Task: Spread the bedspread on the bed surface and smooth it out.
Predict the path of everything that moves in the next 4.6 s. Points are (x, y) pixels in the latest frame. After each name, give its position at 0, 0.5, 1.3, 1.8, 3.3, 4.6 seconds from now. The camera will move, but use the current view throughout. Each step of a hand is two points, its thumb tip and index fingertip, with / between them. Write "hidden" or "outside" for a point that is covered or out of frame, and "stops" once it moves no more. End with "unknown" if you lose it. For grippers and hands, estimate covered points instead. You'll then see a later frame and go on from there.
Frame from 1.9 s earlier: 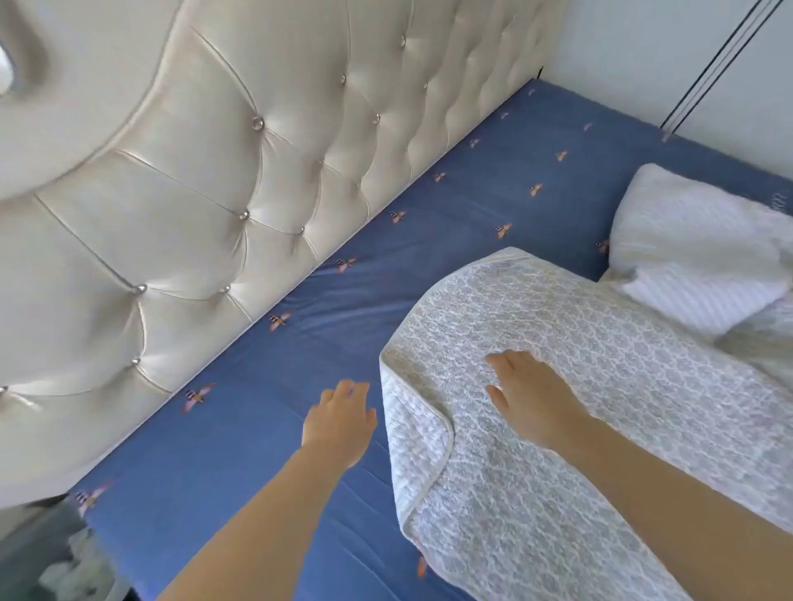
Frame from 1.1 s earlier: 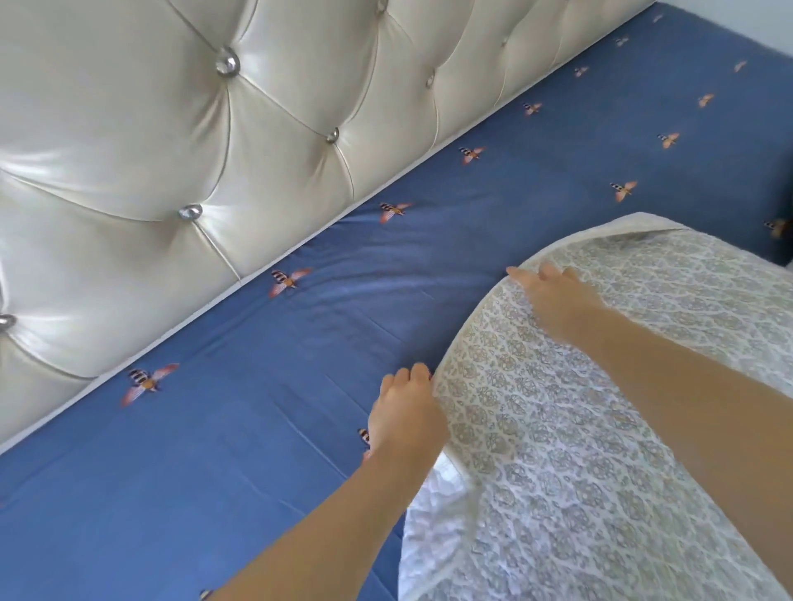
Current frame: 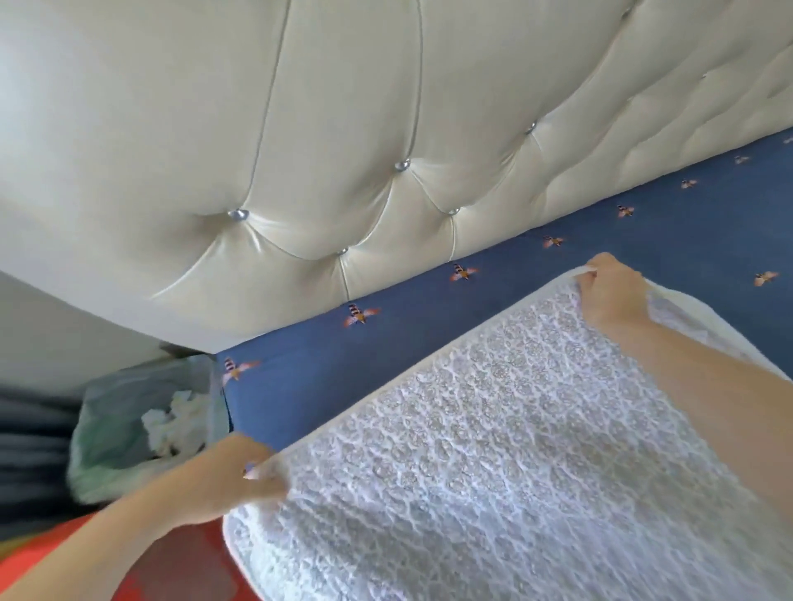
grey and white patterned quilted bedspread: (533, 465) (441, 426) (427, 415) (434, 407) (431, 432) (415, 435)
left hand: (302, 492)/(254, 456) (204, 367)/(210, 374) (202, 372)/(201, 392) (200, 366)/(214, 382) (201, 363)/(202, 372) (204, 364)/(205, 368)
right hand: (596, 271)/(597, 272) (496, 263)/(507, 262) (462, 276)/(475, 251) (457, 263)/(470, 250) (398, 310)/(421, 267) (331, 348)/(361, 295)

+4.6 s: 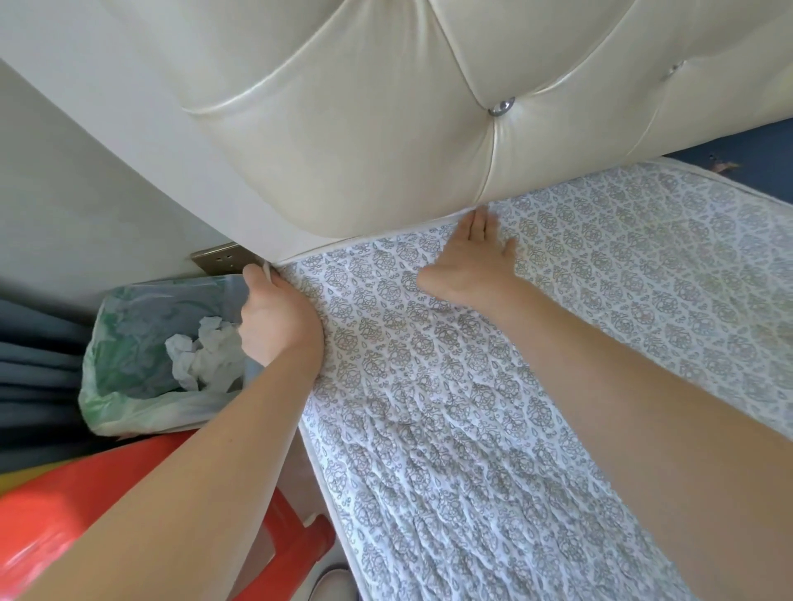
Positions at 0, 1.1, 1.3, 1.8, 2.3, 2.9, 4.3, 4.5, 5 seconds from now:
grey and white patterned quilted bedspread: (545, 403) (526, 378) (533, 376) (544, 382) (556, 384) (674, 490) outside outside outside
left hand: (261, 276)/(259, 284) (264, 276)/(273, 295) (263, 277)/(272, 293) (265, 279)/(262, 270) (256, 261)/(270, 270) (318, 399)/(309, 433) outside outside outside
right hand: (429, 275)/(473, 208) (317, 335)/(347, 242) (308, 339)/(329, 244) (272, 343)/(308, 250) (269, 357)/(269, 261) outside/(407, 506) outside outside outside

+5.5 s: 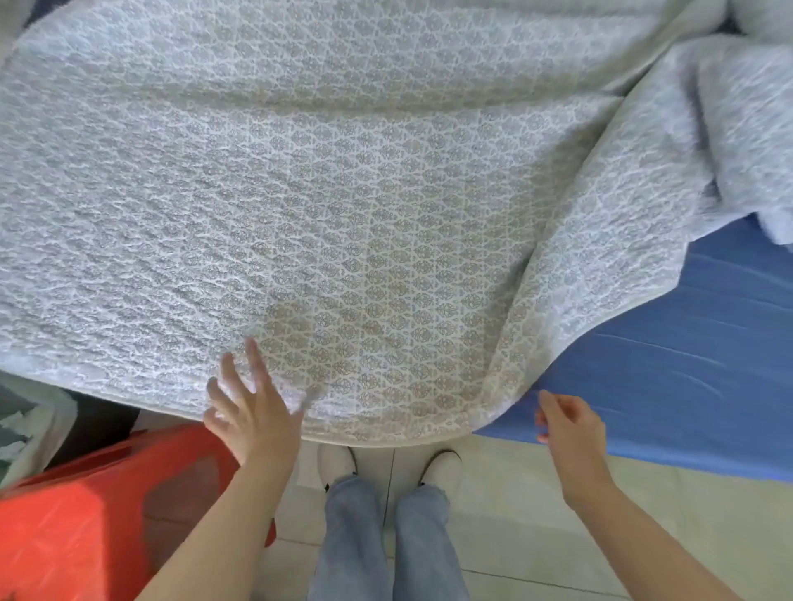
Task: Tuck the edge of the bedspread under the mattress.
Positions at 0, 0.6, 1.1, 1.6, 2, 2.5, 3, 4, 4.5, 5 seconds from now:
grey and white patterned quilted bedspread: (372, 192) (419, 206) (456, 196) (502, 196) (555, 207) (635, 230) (715, 261) (765, 274) (784, 269) outside
left hand: (318, 389)/(245, 343) (424, 419)/(446, 344) (433, 426)/(448, 347) (479, 391)/(478, 343) (533, 368)/(549, 326) (604, 354)/(620, 315) (675, 357)/(679, 316) (687, 354)/(702, 316) outside outside/(792, 327)
right hand: (541, 391)/(535, 403) (604, 421)/(612, 424) (650, 387)/(659, 389) (726, 388)/(703, 393) (760, 445)/(756, 453) outside/(788, 389) outside outside outside outside

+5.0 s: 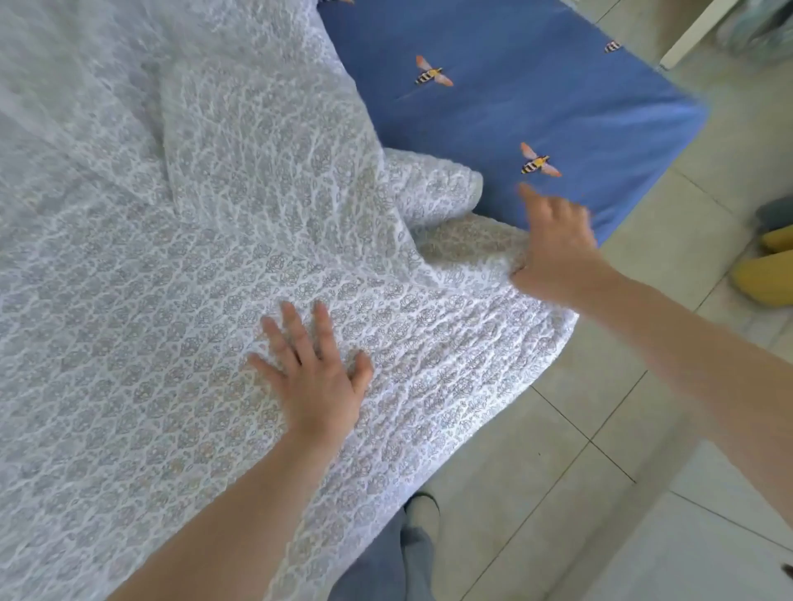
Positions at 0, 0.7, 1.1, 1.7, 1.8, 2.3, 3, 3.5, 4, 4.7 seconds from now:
grey and white patterned quilted bedspread: (217, 266) (270, 192) (286, 187) (363, 151) (364, 157) (396, 146) (414, 119) (361, 124) (424, 99) (405, 114)
left hand: (357, 347)/(311, 307) (381, 316)/(334, 277) (441, 267)/(386, 234) (508, 247)/(470, 199) (516, 241)/(474, 195) (521, 242)/(476, 200) (543, 197)/(510, 151) (541, 170)/(487, 180) (546, 142)/(490, 126) (549, 127)/(488, 122)
right hand: (514, 268)/(525, 182) (561, 136)/(572, 142) (543, 155)/(523, 159) (648, 120)/(669, 127) (639, 133)/(641, 155) (701, 159)/(708, 168) (715, 64)/(729, 34) (572, 46)/outside outside outside

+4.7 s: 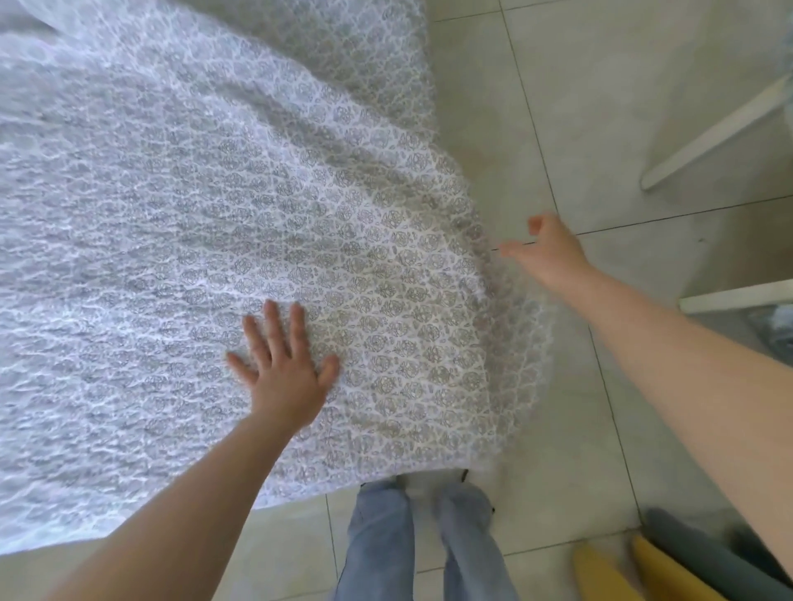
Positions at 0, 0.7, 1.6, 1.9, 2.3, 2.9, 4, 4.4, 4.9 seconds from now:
grey and white patterned quilted bedspread: (235, 248) (213, 269) (213, 269) (213, 269) (230, 223) (249, 173) (254, 150) (212, 125) (192, 84)
left hand: (334, 348)/(292, 304) (395, 403)/(341, 375) (362, 443)/(321, 440) (390, 311)/(353, 283) (358, 204)/(321, 182) (363, 197)/(321, 178) (386, 166)/(336, 165) (312, 104)/(268, 101) (248, 57)/(202, 49)
right hand: (496, 241)/(533, 219) (546, 352)/(553, 360) (548, 358)/(543, 360) (490, 191)/(496, 209) (404, 117)/(427, 129) (443, 58)/(466, 63) outside outside outside

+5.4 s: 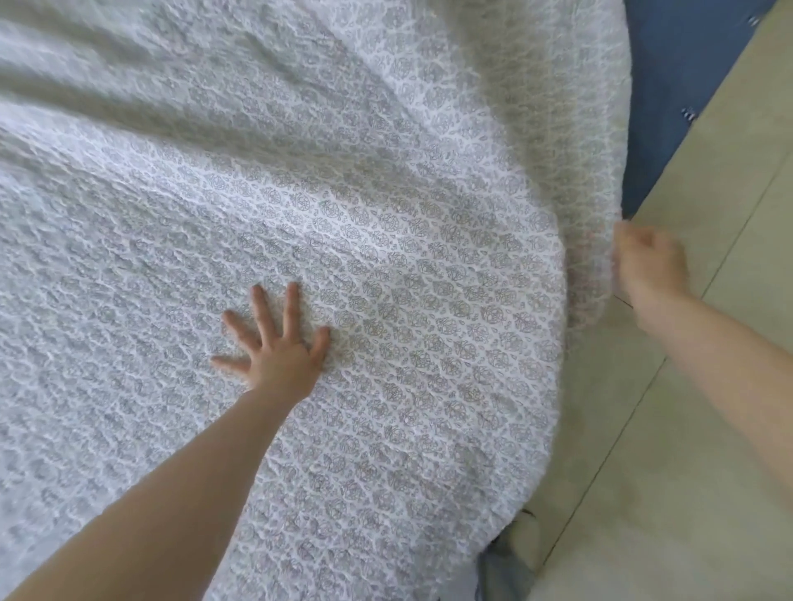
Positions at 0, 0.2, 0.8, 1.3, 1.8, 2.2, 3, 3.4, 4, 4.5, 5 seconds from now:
grey and white patterned quilted bedspread: (297, 254) (306, 256) (424, 269) (457, 266) (463, 250) (422, 205) (405, 195) (383, 179) (392, 143) (428, 147) (463, 142)
left hand: (328, 320)/(291, 282) (327, 318)/(290, 281) (464, 330)/(415, 300) (549, 315)/(502, 276) (544, 318)/(502, 278) (541, 318)/(501, 278) (534, 300)/(492, 262) (500, 210)/(455, 182) (500, 213)/(453, 183) (543, 181)/(480, 171) (614, 182)/(558, 156)
right hand: (610, 218)/(605, 242) (571, 243)/(613, 254) (747, 301)/(747, 300) (749, 293)/(749, 301) (758, 344)/(767, 337) (604, 168)/(640, 130) (604, 137)/(612, 69) (525, 79)/(523, 40) (574, 1)/outside (676, 32)/(694, 45) (713, 82)/(692, 87)

